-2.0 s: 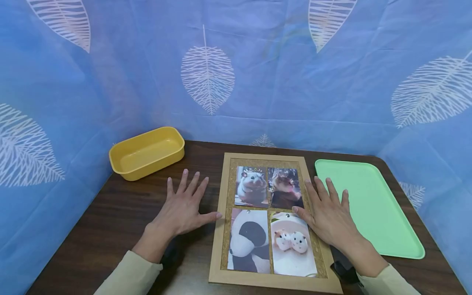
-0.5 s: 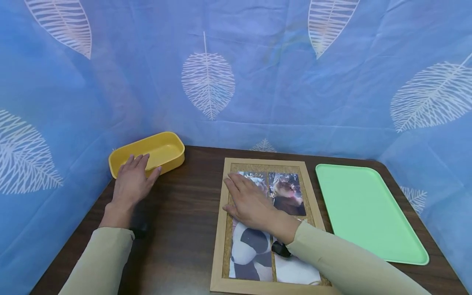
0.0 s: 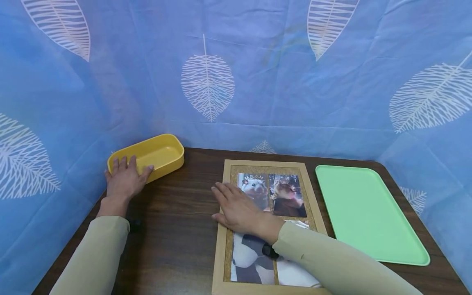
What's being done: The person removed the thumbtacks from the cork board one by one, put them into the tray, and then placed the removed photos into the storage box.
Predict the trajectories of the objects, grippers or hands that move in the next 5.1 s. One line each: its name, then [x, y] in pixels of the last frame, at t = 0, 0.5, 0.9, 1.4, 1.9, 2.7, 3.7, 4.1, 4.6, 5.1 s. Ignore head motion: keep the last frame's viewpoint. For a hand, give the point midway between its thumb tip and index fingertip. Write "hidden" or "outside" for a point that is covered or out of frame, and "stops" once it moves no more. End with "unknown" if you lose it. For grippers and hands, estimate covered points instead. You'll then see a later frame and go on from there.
yellow plastic storage box: [146, 159] [146, 160] [147, 160] [149, 164] [154, 171] [160, 182] [171, 193] [169, 206] [164, 213] [163, 213]
left hand: [148, 160] [147, 161] [149, 163] [154, 168] [167, 178] [182, 175] [175, 188] [174, 202] [169, 206] [169, 207]

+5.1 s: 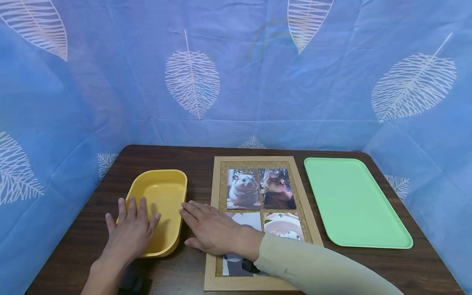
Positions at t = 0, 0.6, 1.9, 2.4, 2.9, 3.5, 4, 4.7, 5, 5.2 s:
left hand: [157, 206] [202, 188] [239, 195] stops
right hand: [188, 226] [228, 208] [291, 191] [292, 193] [293, 192] [265, 170] [248, 168] [245, 169] stops

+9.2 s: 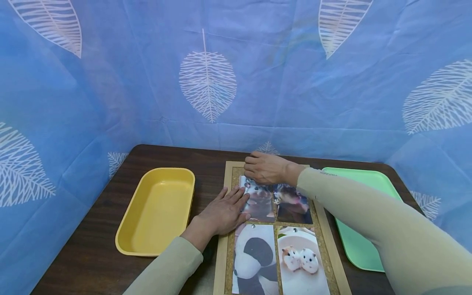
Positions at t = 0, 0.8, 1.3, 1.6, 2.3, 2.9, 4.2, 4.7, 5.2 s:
small metal thumbtack: [256, 179] [260, 180] [270, 180] [277, 180] [307, 186] [340, 193] hidden hidden hidden
right hand: [255, 176] [263, 175] [274, 172] [282, 172] [314, 175] [348, 189] [366, 213] [369, 215] [365, 214]

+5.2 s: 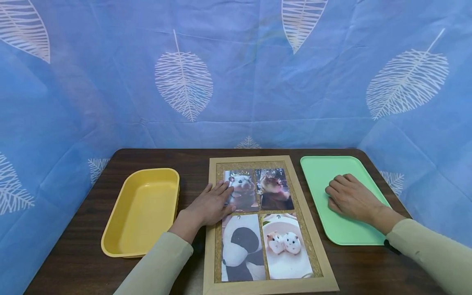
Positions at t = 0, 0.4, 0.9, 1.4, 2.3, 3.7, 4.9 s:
left hand: [241, 197] [240, 196] [238, 193] [230, 174] [222, 172] [225, 167] [237, 171]
right hand: [338, 196] [334, 187] [311, 181] [284, 180] [256, 191] unknown

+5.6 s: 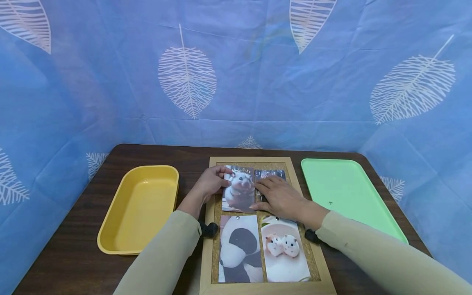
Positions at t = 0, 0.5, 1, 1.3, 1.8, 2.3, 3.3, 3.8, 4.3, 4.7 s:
white hamster photo: [239, 188] [239, 187] [241, 185] [243, 184] [231, 180] [195, 177] [140, 197] [144, 207] [147, 210] [148, 211]
left hand: [238, 178] [237, 176] [239, 173] [240, 171] [228, 168] [192, 164] [143, 184] [147, 194] [150, 198] [150, 199]
right hand: [259, 196] [269, 196] [270, 197] [270, 197] [275, 198] [279, 198] stops

